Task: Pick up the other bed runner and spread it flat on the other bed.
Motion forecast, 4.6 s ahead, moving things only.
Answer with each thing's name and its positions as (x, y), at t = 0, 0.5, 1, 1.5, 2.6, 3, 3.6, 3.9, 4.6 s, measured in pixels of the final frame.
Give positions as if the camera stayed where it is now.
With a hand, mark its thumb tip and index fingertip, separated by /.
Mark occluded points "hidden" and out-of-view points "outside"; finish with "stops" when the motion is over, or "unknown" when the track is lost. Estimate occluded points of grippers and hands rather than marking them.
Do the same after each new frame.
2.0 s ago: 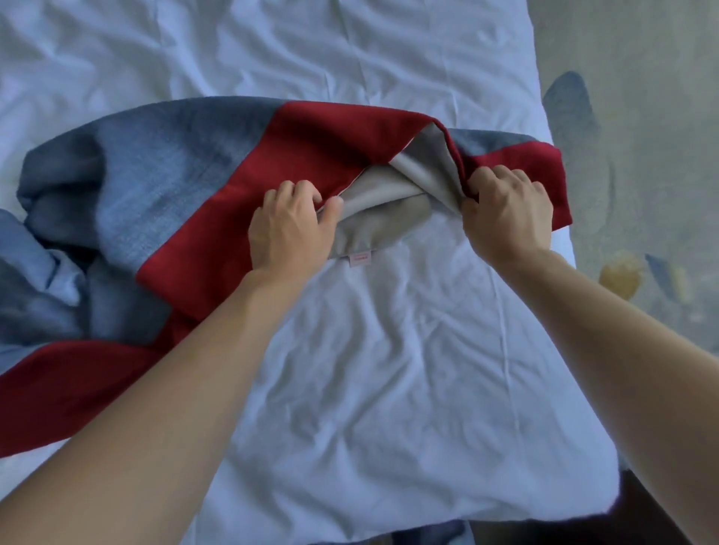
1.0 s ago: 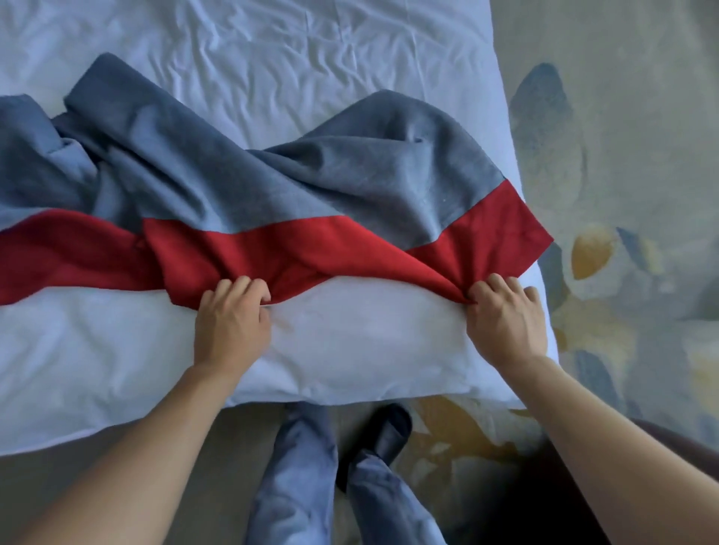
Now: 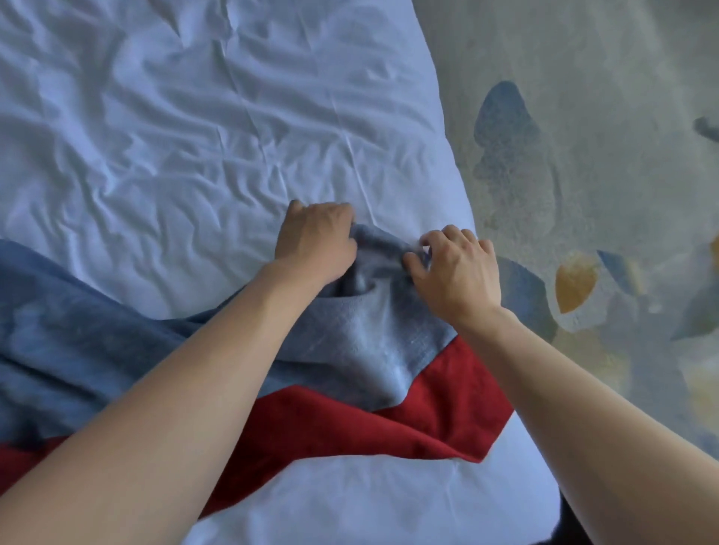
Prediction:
blue bed runner with red stripe: (146, 348) (293, 305) (308, 282) (349, 267) (344, 271) (332, 269) (349, 262) (345, 245) (313, 243)
left hand: (346, 230)/(346, 225) (494, 248)/(491, 244) (487, 246)/(491, 252) (519, 238)/(514, 226) (513, 236)/(517, 238) (510, 233)/(493, 220) (526, 202)/(517, 193) (534, 174)/(533, 174) (484, 190)/(480, 189)
right hand: (416, 250)/(428, 253) (534, 290)/(545, 298) (524, 262)/(527, 271) (551, 249)/(549, 252) (546, 241)/(554, 261) (549, 242)/(538, 225) (547, 224)/(543, 215) (541, 209)/(541, 222) (548, 210)/(552, 187)

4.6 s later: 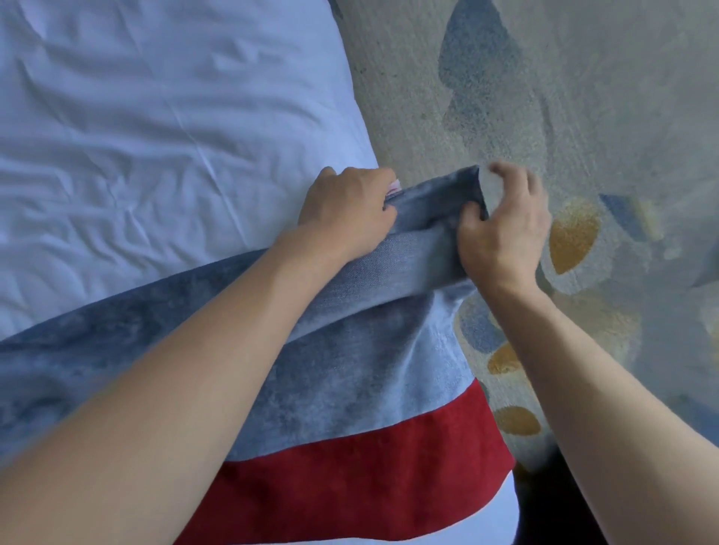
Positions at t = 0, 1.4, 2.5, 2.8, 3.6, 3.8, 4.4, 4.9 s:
blue bed runner with red stripe: (152, 326) outside outside outside outside outside outside outside
left hand: (390, 195)/(380, 198) (147, 281)/(137, 279) (81, 262)/(86, 254) (81, 271)/(63, 262) (15, 305)/(32, 291) outside outside outside
right hand: (476, 208)/(483, 172) (194, 262)/(206, 251) (147, 221)/(153, 218) (131, 210)/(135, 215) (36, 228)/(46, 230) (38, 248)/(34, 239) outside outside

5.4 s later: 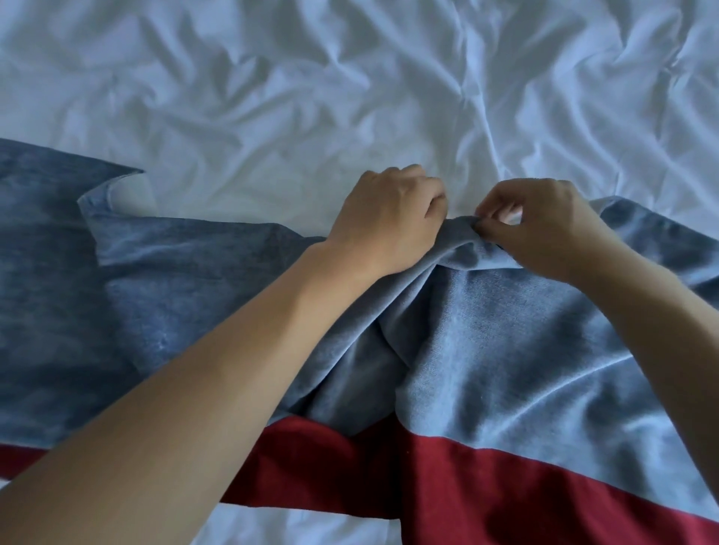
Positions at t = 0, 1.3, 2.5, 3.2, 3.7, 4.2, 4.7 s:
blue bed runner with red stripe: (365, 354) (336, 339) (256, 353) (144, 321) (116, 324) (11, 302) (34, 273)
left hand: (437, 191)/(437, 206) (316, 209)/(316, 202) (196, 205)/(189, 170) outside (7, 166)/(2, 157) outside outside
right hand: (475, 222)/(478, 223) (386, 192)/(397, 182) (223, 218)/(236, 184) (158, 187)/(174, 184) (44, 174)/(72, 151) outside outside

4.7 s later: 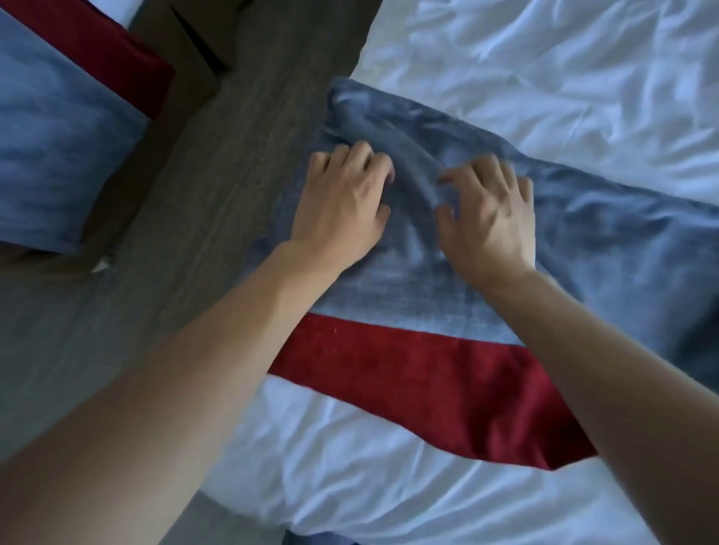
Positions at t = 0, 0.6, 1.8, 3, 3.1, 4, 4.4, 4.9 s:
blue bed runner with red stripe: (562, 264) (616, 374) (678, 451) outside outside outside outside outside
left hand: (384, 202)/(384, 177) (447, 458)/(446, 433) (558, 503)/(567, 507) outside outside outside outside outside
right hand: (451, 203)/(449, 178) (498, 466)/(497, 440) (627, 535)/(619, 522) outside outside outside outside outside

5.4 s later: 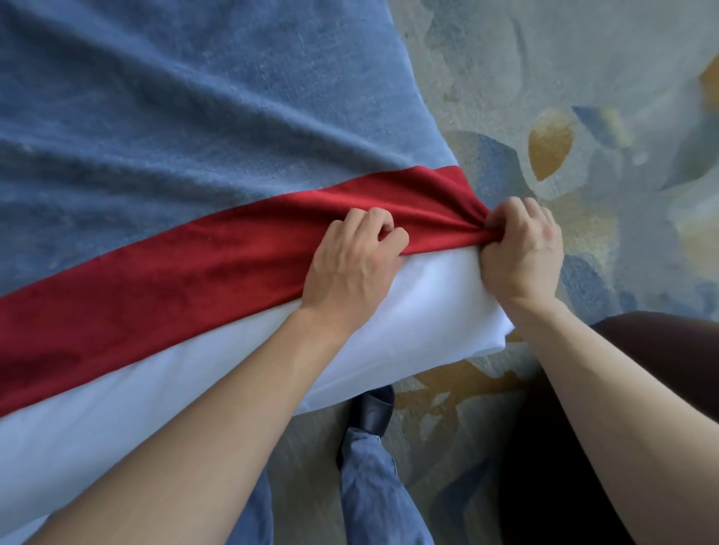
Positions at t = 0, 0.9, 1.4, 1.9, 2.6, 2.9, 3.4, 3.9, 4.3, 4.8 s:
blue bed runner with red stripe: (180, 169) (29, 104) (46, 24) outside (42, 155) outside outside outside outside outside
left hand: (388, 247)/(384, 250) (267, 38)/(265, 34) outside outside outside outside outside outside outside outside
right hand: (502, 243)/(492, 226) (341, 52)/(342, 39) outside outside outside outside outside outside outside outside

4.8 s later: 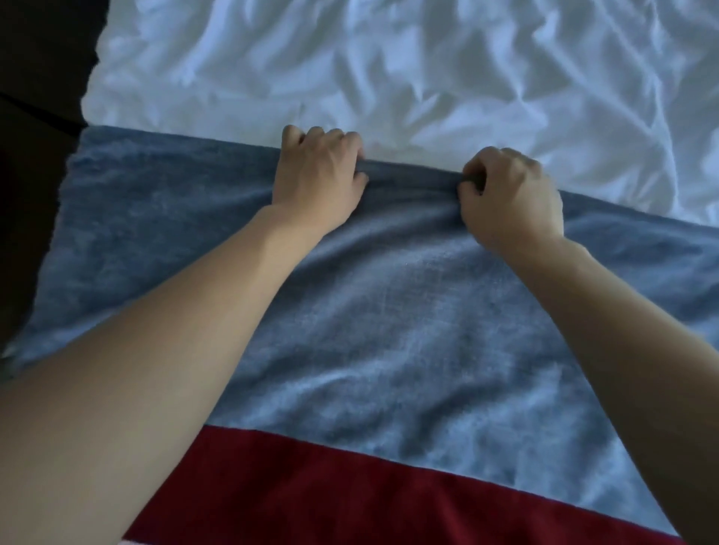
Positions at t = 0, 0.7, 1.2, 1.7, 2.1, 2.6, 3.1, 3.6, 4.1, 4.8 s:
blue bed runner with red stripe: (438, 354) (269, 328) (278, 324) (302, 399) (211, 448) (79, 434) (57, 415) (296, 436) (476, 481) (523, 384)
left hand: (362, 166)/(351, 158) (166, 111)/(168, 113) (159, 114)/(157, 83) (148, 394)/(133, 344) (86, 505)/(76, 459) outside outside (193, 507)/(210, 502) outside (498, 464)/(514, 413)
right hand: (476, 180)/(469, 177) (292, 136)/(287, 135) (282, 134)/(280, 113) (176, 422)/(183, 384) (103, 505)/(100, 481) (15, 444)/(18, 441) (13, 442)/(9, 433) (273, 527)/(260, 508) outside (519, 468)/(538, 416)

